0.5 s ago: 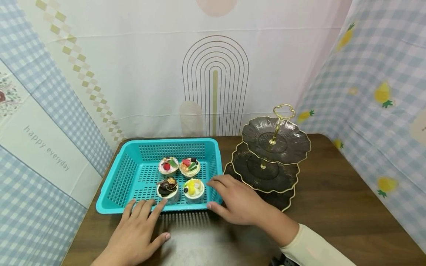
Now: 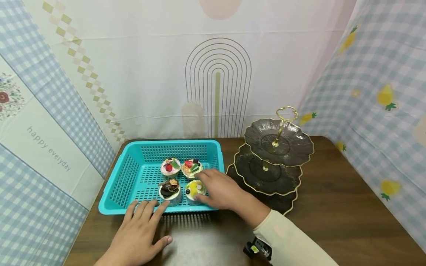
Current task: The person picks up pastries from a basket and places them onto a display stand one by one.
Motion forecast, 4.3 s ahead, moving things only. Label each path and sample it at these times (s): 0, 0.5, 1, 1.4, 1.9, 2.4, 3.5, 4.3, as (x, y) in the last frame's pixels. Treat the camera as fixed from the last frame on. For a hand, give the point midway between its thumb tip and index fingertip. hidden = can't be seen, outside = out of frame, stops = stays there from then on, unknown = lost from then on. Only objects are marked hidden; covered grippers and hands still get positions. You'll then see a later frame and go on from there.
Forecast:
cup cake with yellow fruit and blueberry topping: (195, 191) (194, 191) (194, 192) (194, 191) (192, 181) (199, 184) (232, 210) (243, 216)
right hand: (196, 186) (195, 190) (197, 193) (197, 192) (193, 180) (199, 183) (233, 211) (244, 215)

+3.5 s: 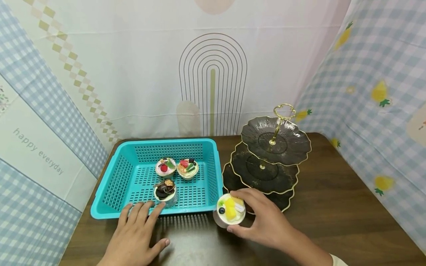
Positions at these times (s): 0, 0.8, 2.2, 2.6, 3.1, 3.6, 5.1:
cup cake with yellow fruit and blueberry topping: (230, 211) (241, 216) (246, 194) (250, 191) stops
right hand: (231, 211) (242, 215) (250, 193) (257, 202) (260, 187) (262, 205) (192, 185)

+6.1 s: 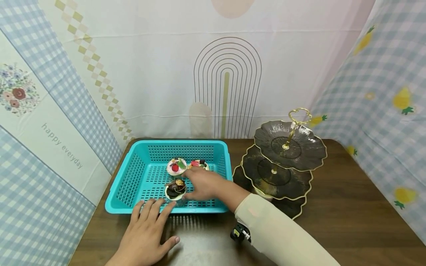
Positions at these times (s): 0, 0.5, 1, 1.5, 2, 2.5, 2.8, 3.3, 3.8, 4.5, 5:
cup cake with dark chocolate topping: (176, 191) (176, 191) (176, 191) (182, 190) (188, 182) (193, 183) (201, 188) (213, 198) (227, 208) (245, 221) (258, 225)
right hand: (184, 186) (178, 187) (178, 190) (183, 188) (188, 180) (192, 181) (202, 185) (213, 195) (227, 206) (244, 218) (256, 223)

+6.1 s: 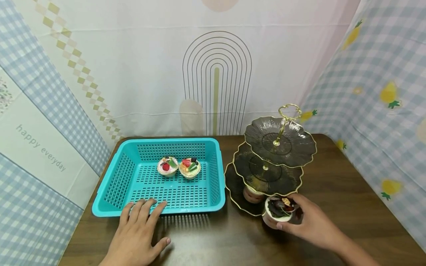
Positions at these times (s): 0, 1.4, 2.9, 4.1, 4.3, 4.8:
cup cake with dark chocolate topping: (278, 211) (279, 195) (275, 195) stops
right hand: (280, 211) (282, 193) (284, 206) (207, 196) (200, 188) (189, 173)

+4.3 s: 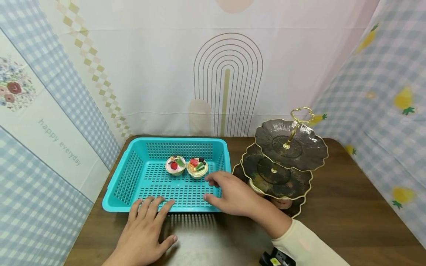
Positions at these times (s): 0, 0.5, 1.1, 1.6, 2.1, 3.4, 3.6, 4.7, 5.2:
cream cupcake with mixed fruit and green leaf topping: (197, 168) (197, 168) (196, 168) (196, 168) (195, 168) (195, 166) (199, 165) (237, 174) (254, 175)
right hand: (206, 188) (195, 172) (197, 167) (199, 165) (198, 167) (196, 164) (199, 164) (237, 172) (253, 173)

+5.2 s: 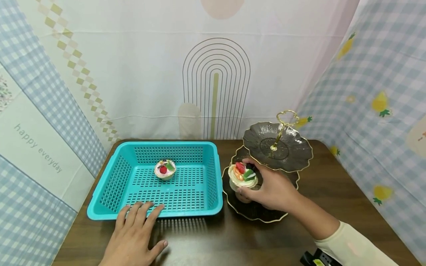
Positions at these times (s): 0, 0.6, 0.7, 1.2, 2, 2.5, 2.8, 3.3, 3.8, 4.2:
cream cupcake with mixed fruit and green leaf topping: (243, 177) (257, 178) (260, 178) (269, 179) stops
right hand: (242, 175) (259, 178) (262, 179) (271, 177) (275, 172) (279, 194) (261, 208) (223, 204) (199, 190) (193, 182)

